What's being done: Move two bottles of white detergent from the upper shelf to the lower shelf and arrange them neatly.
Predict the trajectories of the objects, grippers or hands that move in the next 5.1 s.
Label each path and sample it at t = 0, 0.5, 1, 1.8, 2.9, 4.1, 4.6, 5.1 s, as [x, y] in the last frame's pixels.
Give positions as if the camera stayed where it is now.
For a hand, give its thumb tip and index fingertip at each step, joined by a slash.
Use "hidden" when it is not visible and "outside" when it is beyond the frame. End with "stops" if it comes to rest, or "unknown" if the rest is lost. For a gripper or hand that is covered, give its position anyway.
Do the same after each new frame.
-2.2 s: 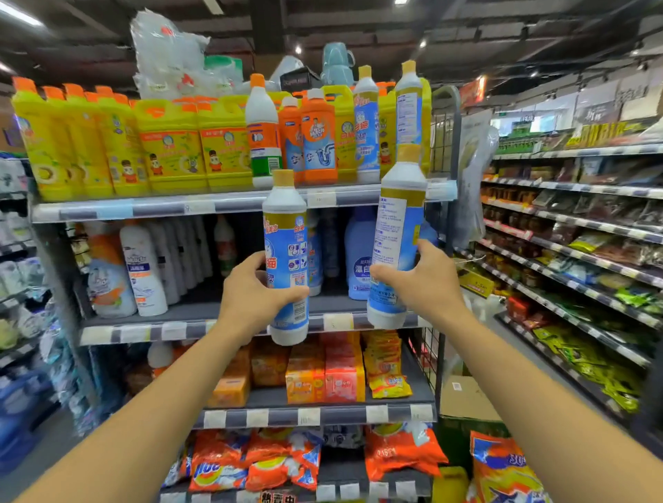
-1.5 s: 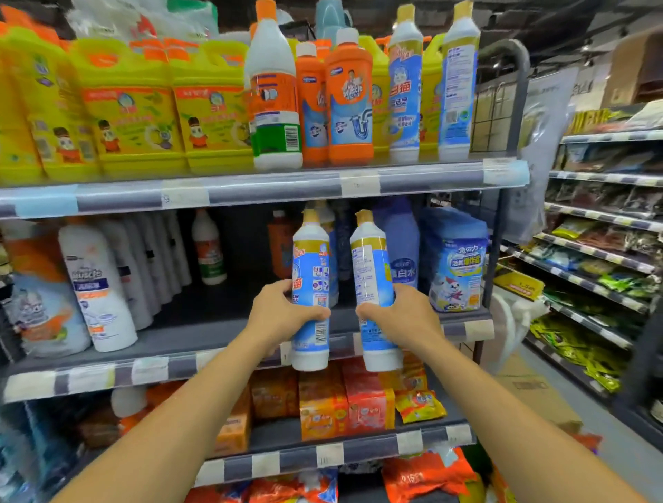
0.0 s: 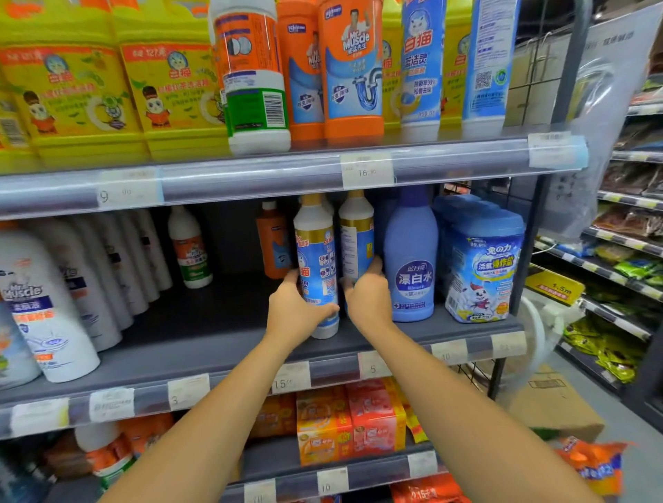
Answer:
white bottle with blue label and yellow cap: [422, 52] [422, 52] [422, 52] [422, 52] [422, 52] outside outside [650, 203]
white bottle with blue label and yellow cap: [491, 50] [491, 50] [491, 50] [491, 50] [491, 50] outside outside outside
left hand: [338, 309]/[313, 276] [338, 319]/[317, 291] [339, 320]/[317, 291] [343, 316]/[316, 295] [490, 115]/[473, 79] [484, 33]/[438, 13] [633, 34]/outside outside/[630, 236]
right hand: [344, 279]/[368, 261] [359, 298]/[368, 288] [354, 290]/[364, 274] [380, 333]/[387, 307] [555, 105]/[556, 64] [488, 29]/[520, 13] [659, 36]/[650, 13] outside

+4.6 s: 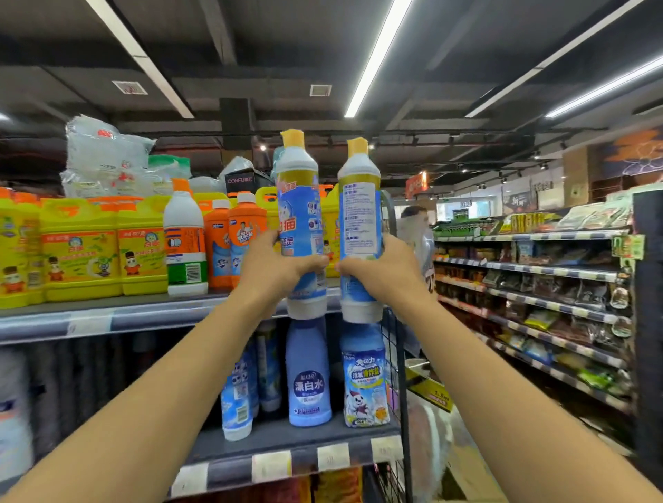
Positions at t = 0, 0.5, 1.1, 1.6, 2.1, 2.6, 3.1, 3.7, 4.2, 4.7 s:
white bottle with blue label and yellow cap: [300, 225] [238, 353] [146, 438] [129, 429] [167, 417] [191, 426] [181, 419] [186, 415] [190, 418] [193, 418]
white bottle with blue label and yellow cap: [360, 230] [353, 316] [216, 415] [201, 409] [233, 397] [254, 401] [265, 369] [264, 367] stops
left hand: [329, 258]/[310, 235] [279, 400]/[250, 363] [171, 492]/[158, 447] [148, 471]/[140, 437] [193, 451]/[177, 425] [217, 453]/[199, 431] [205, 447]/[189, 423] [209, 443]/[194, 417] [214, 445]/[199, 423] [216, 445]/[202, 422]
right hand: [332, 262]/[351, 244] [319, 372]/[340, 333] [179, 470]/[211, 434] [164, 456]/[204, 423] [206, 442]/[233, 410] [234, 437]/[250, 416] [245, 397]/[270, 387] [246, 399]/[272, 382] [263, 428]/[279, 398] [247, 438]/[257, 419]

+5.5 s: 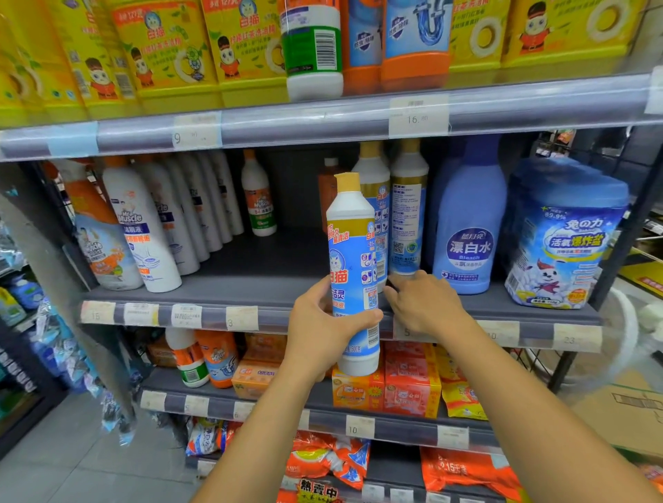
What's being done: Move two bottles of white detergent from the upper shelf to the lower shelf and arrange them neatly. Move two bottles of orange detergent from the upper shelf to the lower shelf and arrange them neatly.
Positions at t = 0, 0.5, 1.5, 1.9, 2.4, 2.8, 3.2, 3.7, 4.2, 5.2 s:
white bottle with blue label and yellow cap: [375, 207] [375, 207] [375, 207] [375, 207] [370, 216] [371, 217] [372, 216] [372, 217] [371, 218] [367, 222]
white bottle with blue label and yellow cap: [353, 274] [412, 250] [409, 218] [415, 221] [412, 219] [409, 215] [409, 215] [409, 215] [407, 217] [410, 225]
left hand: [380, 310]/[359, 278] [434, 283]/[414, 255] [359, 312]/[338, 279] [359, 313]/[339, 278] [382, 287]/[367, 256] [386, 284]/[365, 256] [385, 282]/[362, 260] [386, 283]/[364, 259] [378, 286]/[348, 278] [362, 314]/[358, 269]
right hand: [389, 284]/[393, 281] [406, 248]/[407, 234] [391, 224]/[419, 208] [395, 247]/[427, 225] [392, 285]/[418, 268] [389, 277]/[419, 266] [393, 277]/[420, 268] [389, 274]/[418, 268] [394, 283]/[420, 275] [411, 306]/[418, 258]

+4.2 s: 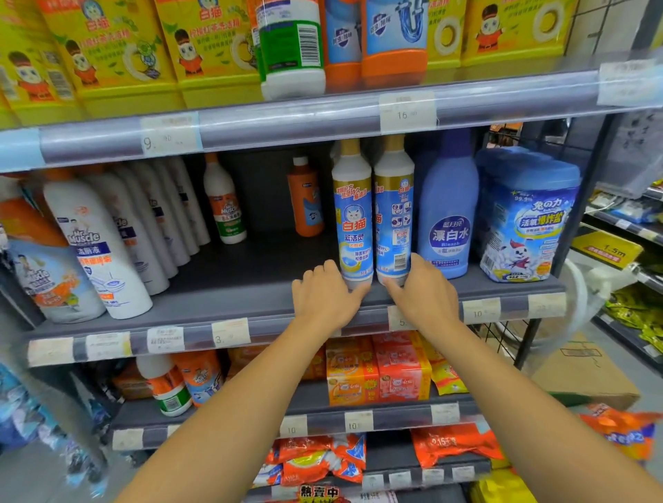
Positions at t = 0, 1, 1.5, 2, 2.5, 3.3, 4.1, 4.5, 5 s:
white bottle with orange cap and orange-green label: [290, 41] [290, 41] [290, 41] [278, 4] [281, 6] outside [258, 400] [212, 339] [202, 265]
orange bottle with white cap: [395, 35] [395, 35] [395, 35] [387, 2] [388, 5] outside [426, 406] [300, 339] [260, 268]
left hand: [368, 280]/[336, 276] [377, 310]/[362, 266] [310, 152]/[286, 101] [344, 36]/outside [335, 15]/outside outside outside/[267, 454] [220, 390]/[194, 353] [198, 285]/[181, 273]
right hand: [384, 276]/[406, 265] [425, 296]/[420, 249] [471, 153]/[454, 99] [378, 23]/outside [346, 19]/[394, 3] outside [397, 502]/[420, 423] [256, 371]/[293, 334] [231, 279]/[264, 266]

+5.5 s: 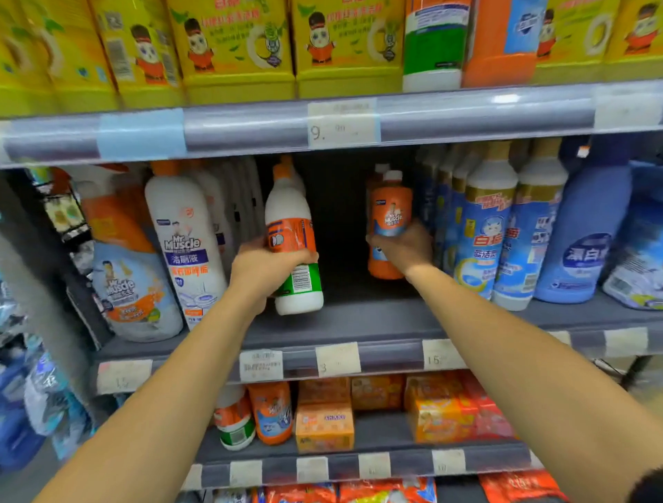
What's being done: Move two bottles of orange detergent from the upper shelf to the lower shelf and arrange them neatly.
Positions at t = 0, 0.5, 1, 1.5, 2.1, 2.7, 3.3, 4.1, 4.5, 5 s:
white bottle with orange cap and orange-green label: [292, 240] [292, 222] [290, 212] [287, 213] [288, 211] [302, 208] stops
orange bottle with white cap: [390, 226] [387, 218] [392, 210] stops
white bottle with orange cap and orange-green label: [435, 36] [435, 36] [435, 36] [435, 36] [435, 36] [435, 36] [435, 36] [435, 36] outside outside
orange bottle with white cap: [503, 36] [503, 36] [503, 36] [503, 36] [503, 36] [503, 36] [503, 36] [503, 36] outside outside
left hand: [317, 258]/[294, 246] [313, 239]/[289, 227] [312, 232]/[294, 216] [311, 233]/[279, 219] [312, 258]/[286, 243] [363, 326]/[349, 313] [402, 355]/[394, 320] [501, 19]/outside [482, 24]/[438, 20] outside
right hand: [365, 237]/[392, 225] [364, 237]/[395, 217] [366, 313]/[376, 297] [372, 313]/[376, 298] [372, 315]/[376, 297] [373, 315]/[382, 302] [427, 345]/[423, 313] [525, 18]/outside [467, 16]/[495, 11] outside

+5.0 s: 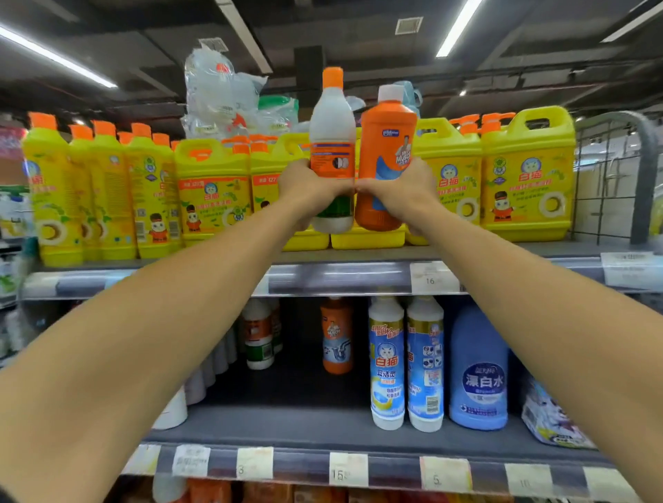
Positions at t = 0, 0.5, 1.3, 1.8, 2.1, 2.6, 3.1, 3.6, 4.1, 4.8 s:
white bottle with orange cap and orange-green label: [333, 151] [290, 196] outside outside [199, 408] [226, 357] [228, 347] [244, 336] stops
orange bottle with white cap: [385, 159] [373, 202] outside outside [297, 418] [332, 347] stops
left hand: [363, 184]/[340, 174] [329, 251]/[304, 218] outside outside [225, 431]/[209, 418] [247, 376]/[230, 366] [251, 369]/[235, 357] [266, 358]/[249, 345] [268, 361]/[246, 343] [232, 420]/[229, 394]
right hand: [351, 177]/[386, 163] [333, 243]/[348, 208] outside outside [264, 429]/[308, 409] [309, 359]/[349, 343] [308, 360]/[354, 341] [292, 427]/[321, 419] [289, 439]/[322, 415] [290, 443]/[310, 420]

